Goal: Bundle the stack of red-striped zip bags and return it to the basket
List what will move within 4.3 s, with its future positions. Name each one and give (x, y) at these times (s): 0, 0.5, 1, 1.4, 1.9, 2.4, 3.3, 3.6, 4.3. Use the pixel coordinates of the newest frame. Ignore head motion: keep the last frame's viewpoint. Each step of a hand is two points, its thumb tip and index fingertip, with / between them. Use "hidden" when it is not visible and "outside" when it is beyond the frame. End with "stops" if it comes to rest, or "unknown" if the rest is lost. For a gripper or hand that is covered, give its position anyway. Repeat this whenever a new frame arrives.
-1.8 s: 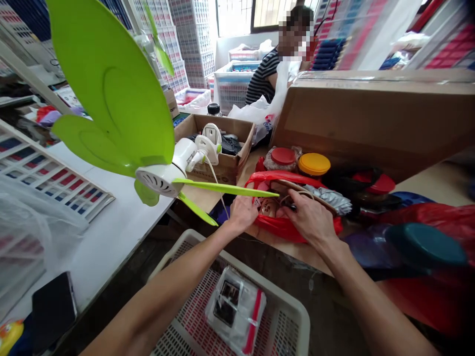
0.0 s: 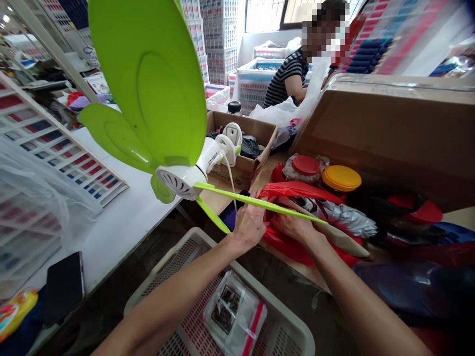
red plastic bag: (301, 225) (299, 224) (309, 225) (304, 226) (306, 222) (308, 224) (311, 223) (316, 224) (305, 224)
flat beige pouch: (334, 235) (334, 225) (334, 225) (334, 225) (334, 225) (331, 231) (343, 229) stops
left hand: (261, 218)/(270, 196) (266, 210)/(270, 190) (263, 212)/(270, 188) (264, 211)/(271, 187) (269, 210)/(274, 191) (271, 214)/(273, 197) (263, 215)/(276, 187) (261, 217)/(273, 187) (270, 213)/(272, 203)
right hand: (269, 215)/(273, 213) (282, 220)/(278, 213) (283, 213)/(277, 213) (281, 212)/(277, 193) (289, 223)/(289, 218) (310, 229)/(305, 227) (262, 205)/(266, 201) unknown

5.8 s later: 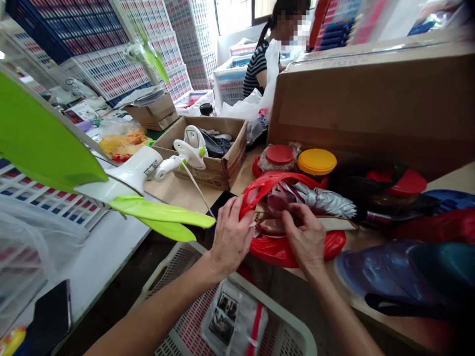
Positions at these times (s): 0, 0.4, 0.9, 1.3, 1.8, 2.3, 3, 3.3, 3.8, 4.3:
red plastic bag: (286, 222) (276, 213) (281, 216) (280, 216) (281, 227) (284, 226) stops
flat beige pouch: (327, 224) (327, 224) (327, 224) (327, 224) (327, 224) (327, 224) (327, 224) (327, 224) (306, 205) (326, 217)
small clear packet with dark contents: (276, 226) (319, 231) (290, 271) (325, 291) hidden hidden hidden hidden hidden hidden
white tissue pack: hidden hidden (275, 220) (294, 237) (297, 253) (306, 244) (303, 234) (310, 238) (312, 231) (311, 248)
left hand: (252, 224)/(255, 210) (284, 228)/(289, 222) (258, 203)/(262, 204) (284, 243)/(286, 248) (267, 298)/(271, 286) (297, 257)/(304, 244) (282, 231)/(290, 216) (299, 246)/(307, 242) (290, 228)/(303, 223) (308, 216)/(310, 215)
right hand: (286, 210)/(286, 208) (327, 224)/(329, 220) (290, 254)/(290, 233) (319, 267)/(316, 268) (328, 287)/(308, 274) (342, 296)/(324, 284) (344, 294)/(315, 280) (340, 291)/(313, 263) (363, 300)/(335, 276) (347, 300)/(313, 274)

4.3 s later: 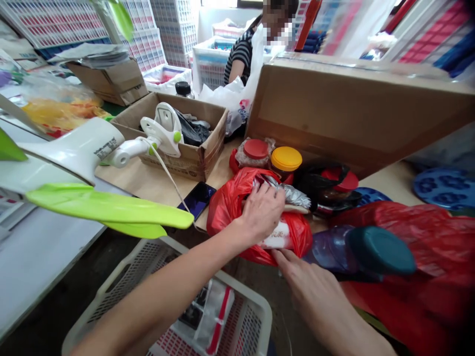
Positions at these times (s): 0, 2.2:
silver and maroon folded umbrella: (286, 195) (342, 172)
right hand: (300, 276)/(276, 258) (377, 159)/(381, 156)

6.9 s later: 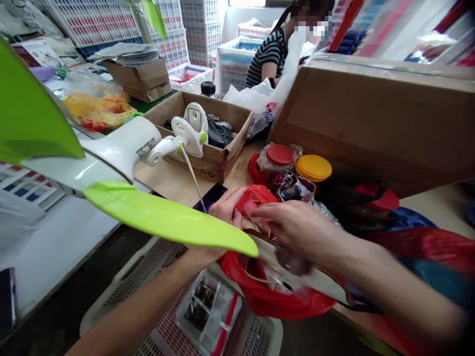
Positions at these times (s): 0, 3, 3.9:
red plastic bag: (271, 267) (275, 247) (280, 239)
pink item with white cord: (252, 211) (269, 210) (269, 210)
left hand: (236, 210)/(252, 188) (230, 256)/(243, 269) (254, 229)/(262, 242)

